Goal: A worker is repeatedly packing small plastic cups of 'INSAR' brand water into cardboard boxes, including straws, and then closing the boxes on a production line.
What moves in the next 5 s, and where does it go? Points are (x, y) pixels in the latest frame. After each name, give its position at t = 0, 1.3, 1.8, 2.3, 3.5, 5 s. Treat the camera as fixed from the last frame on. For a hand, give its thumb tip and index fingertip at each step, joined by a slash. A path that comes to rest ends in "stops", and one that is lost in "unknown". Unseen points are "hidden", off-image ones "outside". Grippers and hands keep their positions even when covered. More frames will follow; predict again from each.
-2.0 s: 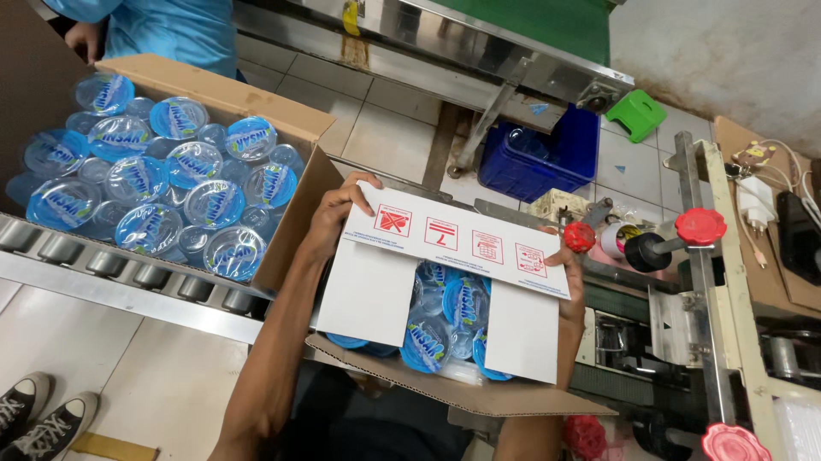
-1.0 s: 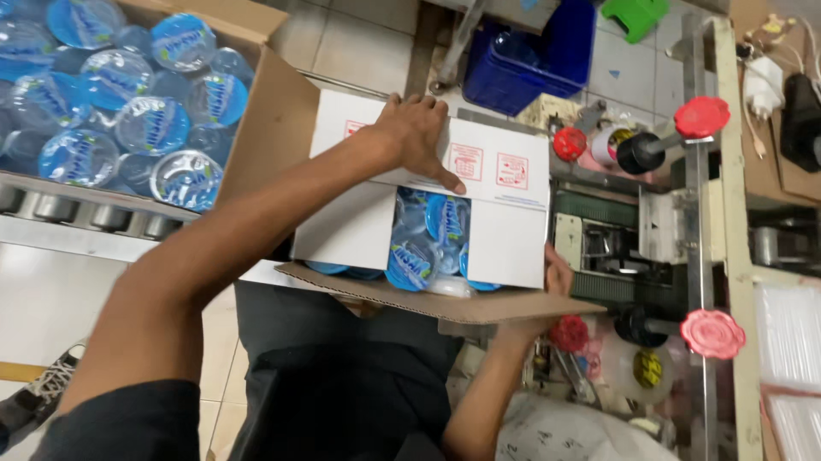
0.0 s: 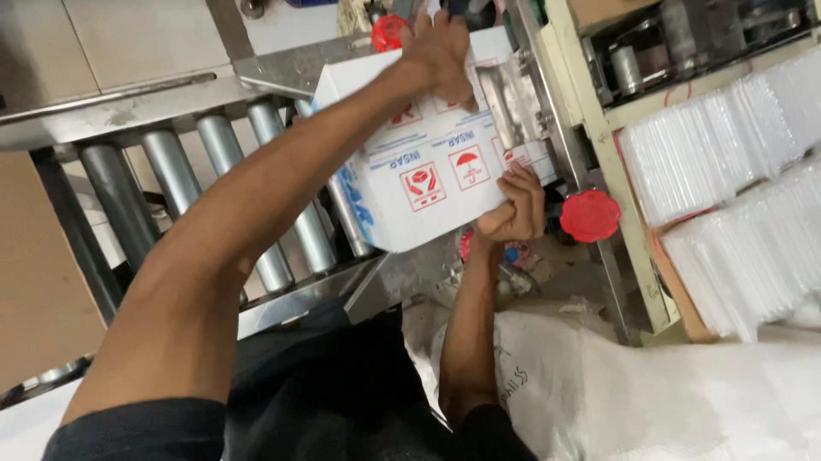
white INSAR cardboard box of water cups: (434, 138) (540, 139) hidden hidden hidden hidden
white INSAR cardboard box of water cups: (41, 269) (41, 269) outside outside (84, 251) (37, 325)
bundle of wrapped straws: hidden (750, 126) outside outside hidden hidden
right hand: (517, 209)/(498, 190) (720, 116)/(728, 111) outside (240, 78)/outside (297, 37)/(349, 103) (196, 327)/(216, 274)

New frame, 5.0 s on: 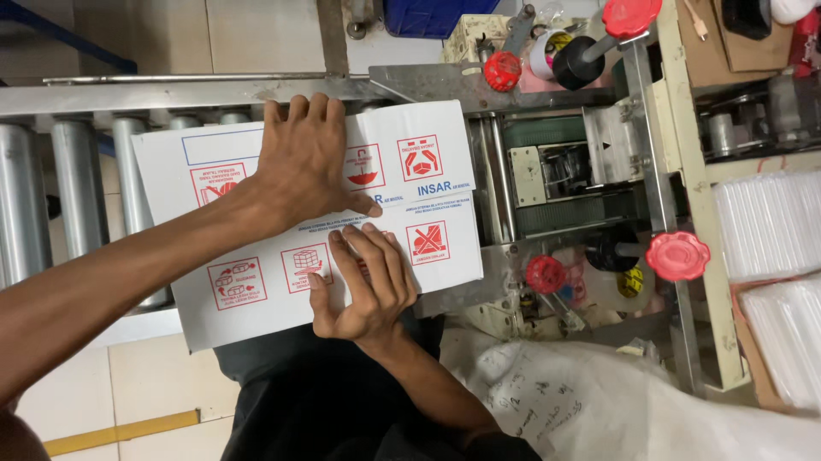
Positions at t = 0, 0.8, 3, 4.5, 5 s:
white INSAR cardboard box of water cups: (312, 224) (541, 142) hidden hidden hidden
white INSAR cardboard box of water cups: hidden hidden (196, 191) (276, 164) (334, 163)
left hand: (370, 218)/(339, 132) (508, 104)/(507, 68) (313, 301)/(255, 300) (392, 321)/(355, 322) (159, 92)/(146, 57)
right hand: (314, 281)/(334, 241) (537, 215)/(517, 212) unknown

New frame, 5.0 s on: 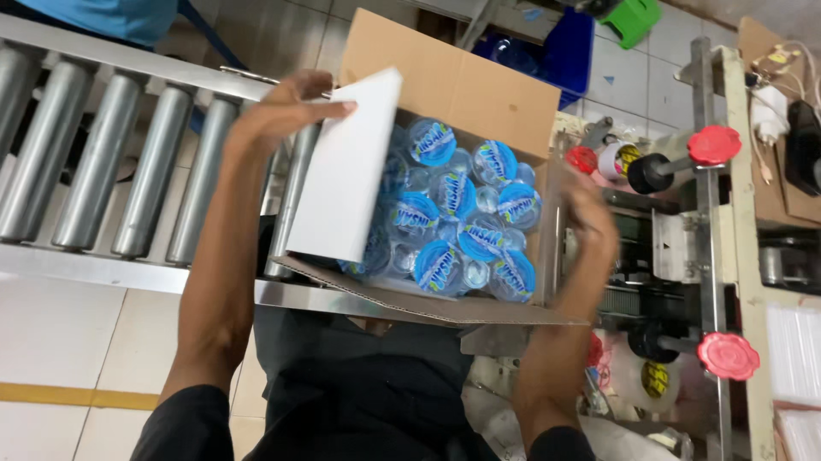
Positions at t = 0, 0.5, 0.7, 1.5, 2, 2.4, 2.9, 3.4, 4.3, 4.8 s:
white INSAR cardboard box of water cups: (436, 205) (418, 259) (410, 222) (447, 233) (618, 246) (638, 251) (647, 283) hidden hidden hidden
bundle of wrapped straws: hidden hidden hidden hidden hidden hidden outside (794, 271) (398, 221) (403, 214)
left hand: (347, 115)/(336, 87) (353, 183)/(351, 144) (344, 231)/(344, 187) (484, 246)/(470, 161) (618, 190)/(637, 162) (575, 307)/(609, 247) (513, 261)/(546, 230) (406, 220)/(413, 190) (416, 223)/(411, 211) (403, 204)/(399, 206)
right hand: (565, 217)/(571, 193) (518, 215)/(542, 176) (529, 271)/(525, 269) (477, 270)/(483, 248) (604, 304)/(589, 295) (664, 310)/(636, 306) outside (790, 293)/(813, 260) (401, 246)/(404, 231) (402, 245)/(405, 224)

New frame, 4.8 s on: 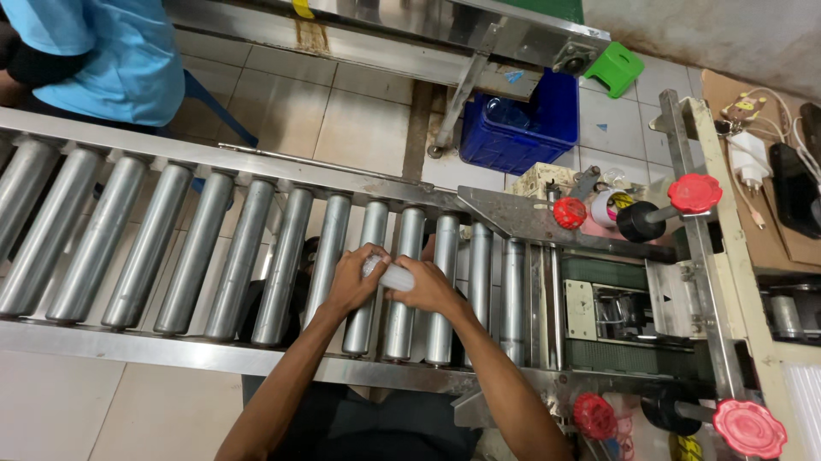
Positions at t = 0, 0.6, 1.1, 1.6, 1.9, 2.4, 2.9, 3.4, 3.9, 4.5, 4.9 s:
left hand: (391, 264)/(388, 266) (392, 264)/(386, 272) (394, 266)/(386, 271) (393, 265)/(385, 268) (393, 262)/(386, 269) (386, 259)/(380, 273) (387, 258)/(383, 270) (381, 256)/(378, 278) stops
right hand: (391, 306)/(394, 284) (389, 306)/(397, 288) (386, 304)/(395, 286) (385, 306)/(389, 282) (389, 303)/(394, 282) (397, 294)/(398, 281) (404, 286)/(398, 279) (396, 292)/(402, 287) stops

